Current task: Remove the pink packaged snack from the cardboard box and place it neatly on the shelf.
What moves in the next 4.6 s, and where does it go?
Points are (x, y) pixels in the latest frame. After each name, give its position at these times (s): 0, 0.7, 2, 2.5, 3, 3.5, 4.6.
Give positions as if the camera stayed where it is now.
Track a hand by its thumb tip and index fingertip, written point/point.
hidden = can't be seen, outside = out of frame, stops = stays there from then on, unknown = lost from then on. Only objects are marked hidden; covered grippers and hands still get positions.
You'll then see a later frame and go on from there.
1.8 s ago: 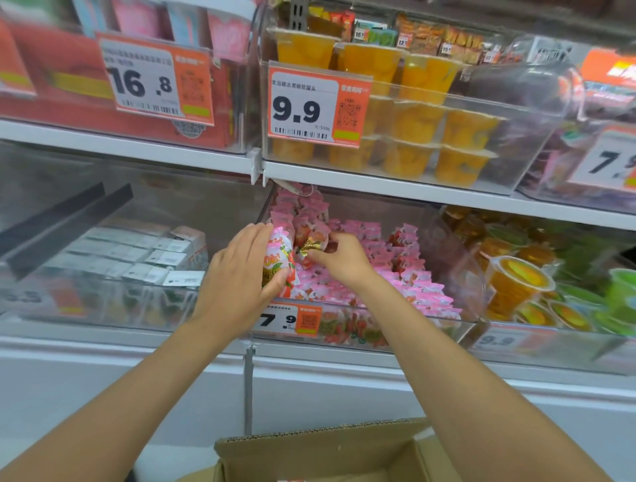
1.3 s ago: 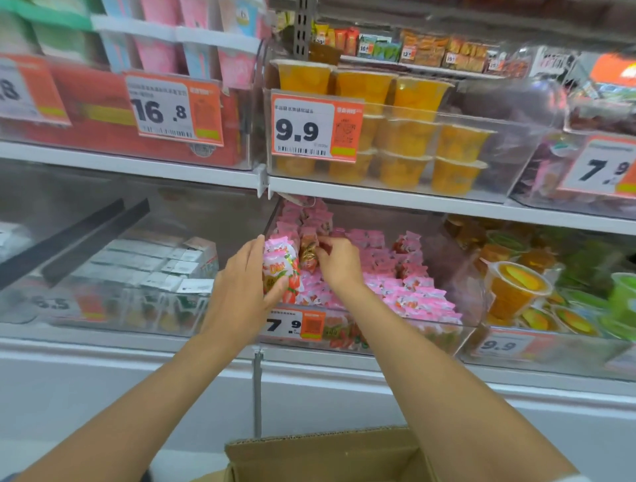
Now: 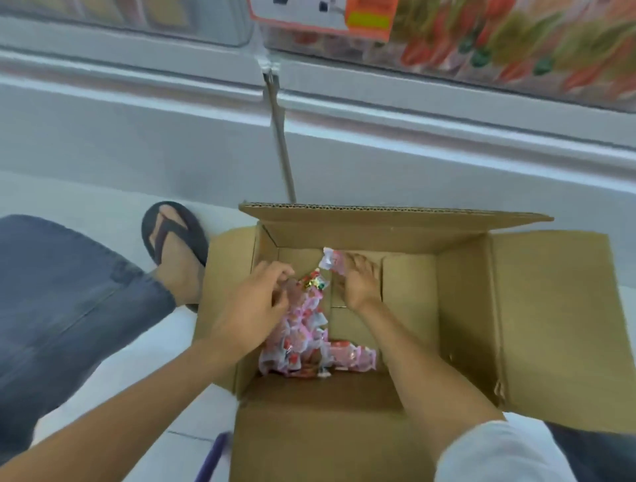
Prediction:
bunch of pink snack packets: hidden (265, 270) (298, 302) (309, 297) (301, 305) (312, 283) (322, 247)
left hand: (284, 291)/(295, 274) (278, 289)/(279, 276) (306, 301)/(305, 280) (321, 287)/(319, 275) (309, 304)/(308, 288) (326, 267)/(330, 269) (327, 228)/(314, 166)
right hand: (339, 280)/(344, 255) (295, 302)/(320, 285) (346, 298)/(350, 287) (325, 308)/(326, 291) (341, 367)/(348, 361) (337, 320)/(328, 275) (469, 305)/(443, 228)

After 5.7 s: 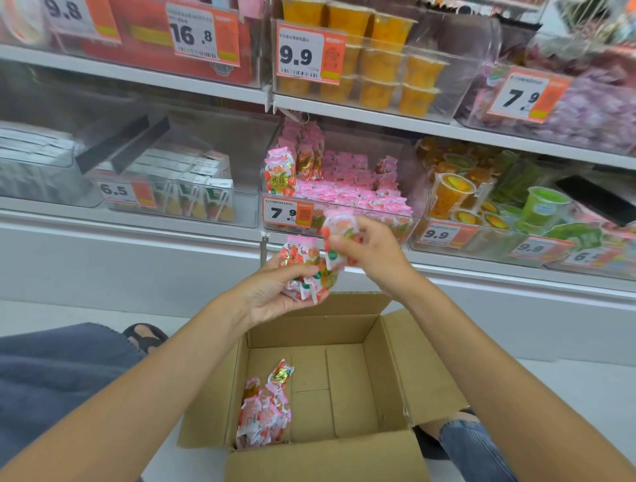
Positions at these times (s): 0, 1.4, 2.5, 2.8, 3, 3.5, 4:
bunch of pink snack packets: (312, 262) (309, 169) (307, 175) stops
left hand: (320, 273)/(316, 256) (294, 179)/(285, 153) (288, 188)/(273, 156) (270, 297)/(269, 287) (252, 355)/(251, 341) (241, 375)/(245, 363) (263, 362)/(257, 353)
right hand: (333, 236)/(330, 231) (290, 164)/(299, 166) (318, 187)/(318, 172) (302, 307)/(297, 301) (277, 387)/(289, 378) (238, 418)/(254, 413) (275, 395)/(269, 380)

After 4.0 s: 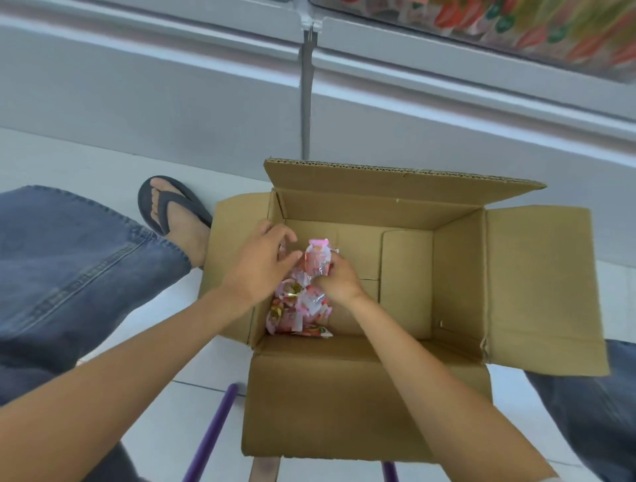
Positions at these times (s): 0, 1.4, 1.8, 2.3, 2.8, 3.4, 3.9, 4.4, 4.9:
bunch of pink snack packets: (317, 258) (319, 217) (350, 202) (376, 151) (435, 45) outside outside outside outside
left hand: (303, 254)/(295, 240) (341, 204)/(346, 217) (365, 210)/(376, 207) (398, 170)/(400, 159) (480, 49)/(476, 35) unknown
right hand: (317, 285)/(311, 265) (398, 226)/(404, 209) (385, 212)/(379, 230) (437, 155)/(422, 164) (476, 88)/(458, 83) outside outside outside outside

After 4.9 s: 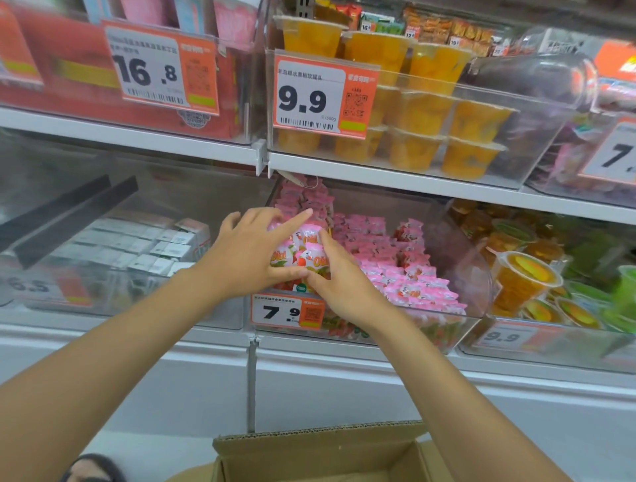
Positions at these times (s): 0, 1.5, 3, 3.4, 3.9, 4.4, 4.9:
left hand: (308, 269)/(306, 210) (303, 274)/(309, 217) outside outside outside outside outside
right hand: (300, 271)/(320, 225) (322, 256)/(322, 256) outside outside outside outside outside

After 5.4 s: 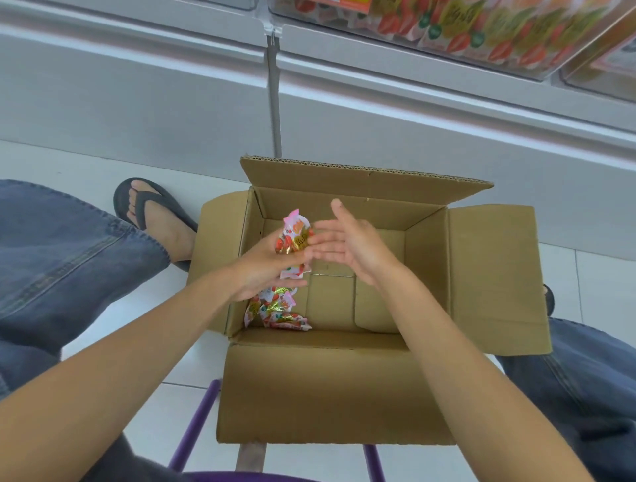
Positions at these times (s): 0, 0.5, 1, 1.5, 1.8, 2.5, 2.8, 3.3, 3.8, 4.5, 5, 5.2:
bunch of pink snack packets: (293, 241) (251, 234) (275, 232) (272, 241) (253, 240) (315, 207) (356, 140) outside outside outside outside outside
left hand: (318, 258)/(313, 235) (261, 249)/(260, 232) (285, 231)/(286, 230) (282, 246)/(277, 239) (260, 245)/(261, 241) (312, 207)/(312, 209) (369, 95)/(375, 135) outside outside outside outside outside
right hand: (325, 212)/(312, 230) (291, 272)/(300, 256) (302, 229)/(298, 225) (311, 222)/(315, 215) (280, 307)/(292, 276) (331, 192)/(324, 179) (362, 113)/(358, 108) outside outside outside outside outside

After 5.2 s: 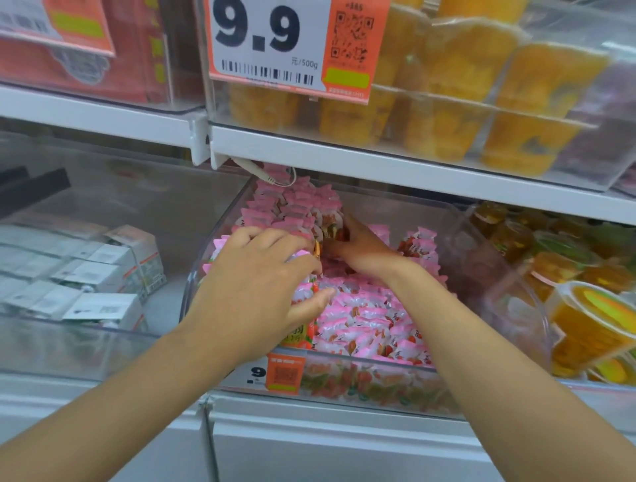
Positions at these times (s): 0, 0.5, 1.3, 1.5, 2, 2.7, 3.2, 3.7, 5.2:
left hand: (330, 290)/(308, 281) (328, 289)/(307, 280) outside outside outside outside outside outside outside
right hand: (319, 245)/(321, 220) (335, 243)/(357, 211) outside outside outside outside outside outside outside

